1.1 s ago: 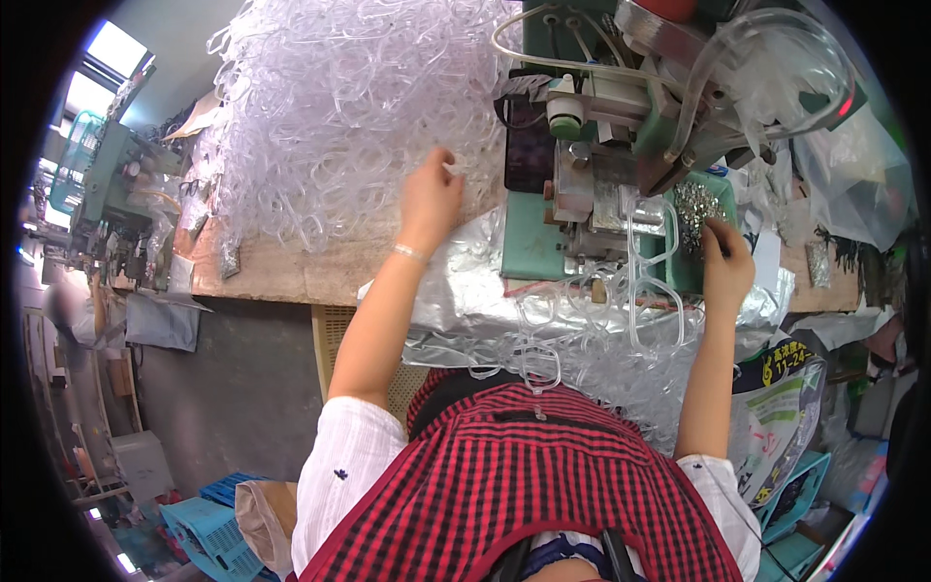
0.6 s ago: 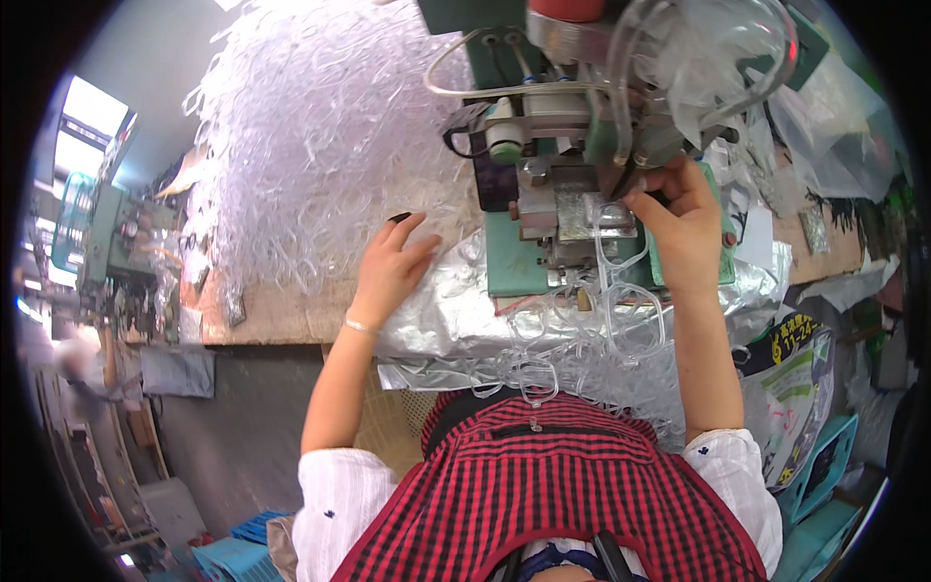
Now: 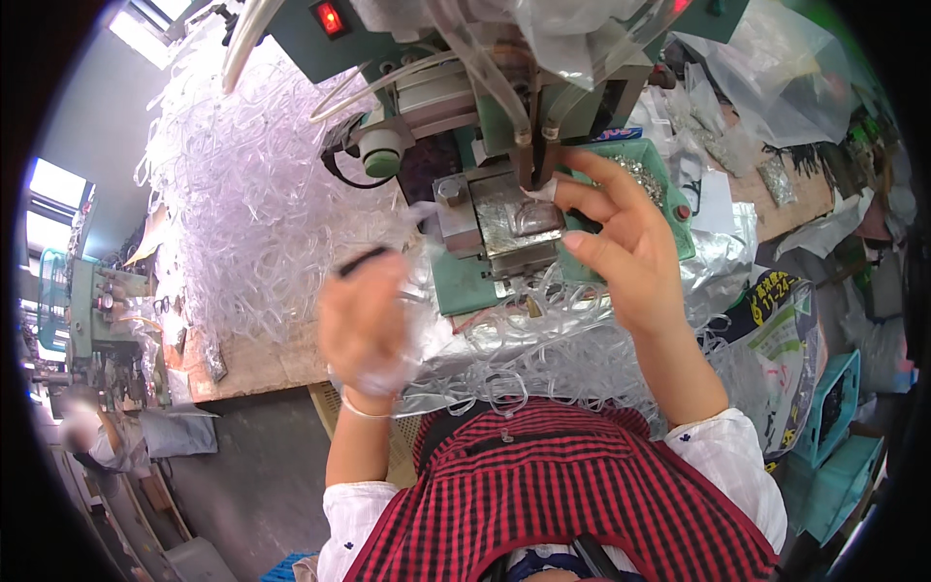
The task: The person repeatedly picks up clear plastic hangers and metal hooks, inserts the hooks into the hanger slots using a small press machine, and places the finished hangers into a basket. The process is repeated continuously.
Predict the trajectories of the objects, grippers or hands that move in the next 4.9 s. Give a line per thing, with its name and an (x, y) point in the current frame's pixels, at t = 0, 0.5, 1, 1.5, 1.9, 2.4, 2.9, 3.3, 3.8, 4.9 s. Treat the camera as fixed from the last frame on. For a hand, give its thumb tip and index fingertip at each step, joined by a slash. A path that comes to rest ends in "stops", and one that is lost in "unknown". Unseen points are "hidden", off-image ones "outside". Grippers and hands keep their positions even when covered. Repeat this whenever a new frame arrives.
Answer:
clear plastic frame: (412, 298) (550, 272) (547, 285) (550, 286) (550, 286) (550, 286) hidden hidden hidden hidden
clear plastic frame: hidden hidden hidden hidden (357, 221) (292, 221) (544, 266) (574, 263) (569, 267) hidden
small metal hook: hidden hidden hidden hidden (620, 215) (508, 192) hidden hidden hidden hidden
left hand: (399, 289)/(405, 263) (542, 294)/(563, 273) (526, 315)/(532, 295) (374, 219)/(361, 218) (351, 227)/(342, 232) (261, 205)/(273, 198) (534, 301)/(540, 303) (546, 308)/(557, 301) (237, 234)/(227, 235) (328, 210)/(302, 201)
right hand: (564, 241)/(564, 164) (639, 196)/(644, 191) (675, 190)/(668, 183) (625, 183)/(623, 170) (631, 226)/(627, 209) (526, 200)/(536, 141) (621, 204)/(625, 187) (618, 190)/(623, 172) (630, 174)/(631, 168) (525, 203)/(535, 145)

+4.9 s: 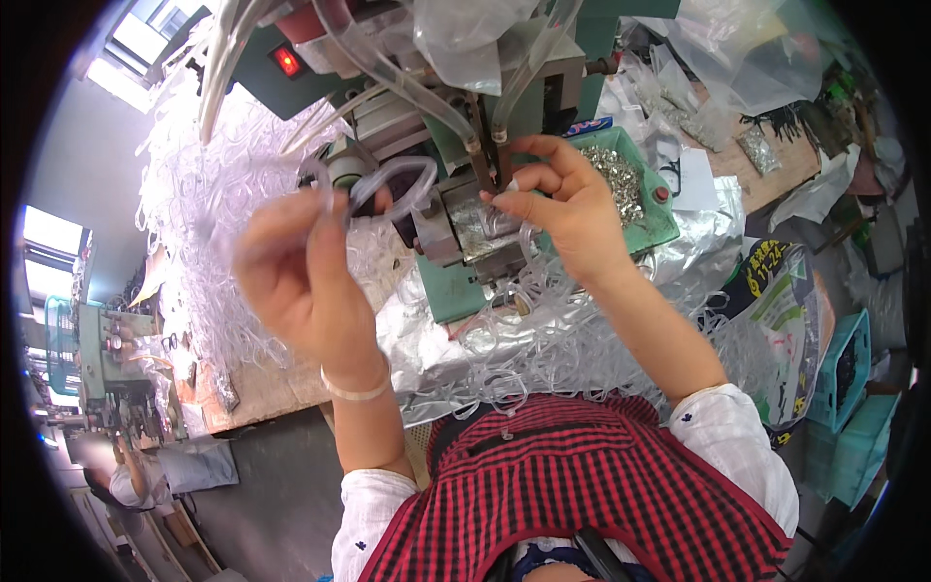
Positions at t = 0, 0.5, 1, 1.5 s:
clear plastic frame: (329, 189) (529, 262) (535, 272) (535, 272)
bunch of clear plastic frames: (553, 349) (553, 349) (553, 349) (668, 336)
left hand: (315, 228)/(291, 222) (516, 292)/(524, 292) (477, 370)/(467, 350) (655, 389)/(644, 327)
right hand: (503, 204)/(508, 147) (606, 201)/(611, 183) (626, 180)/(623, 171) (608, 173)/(607, 161)

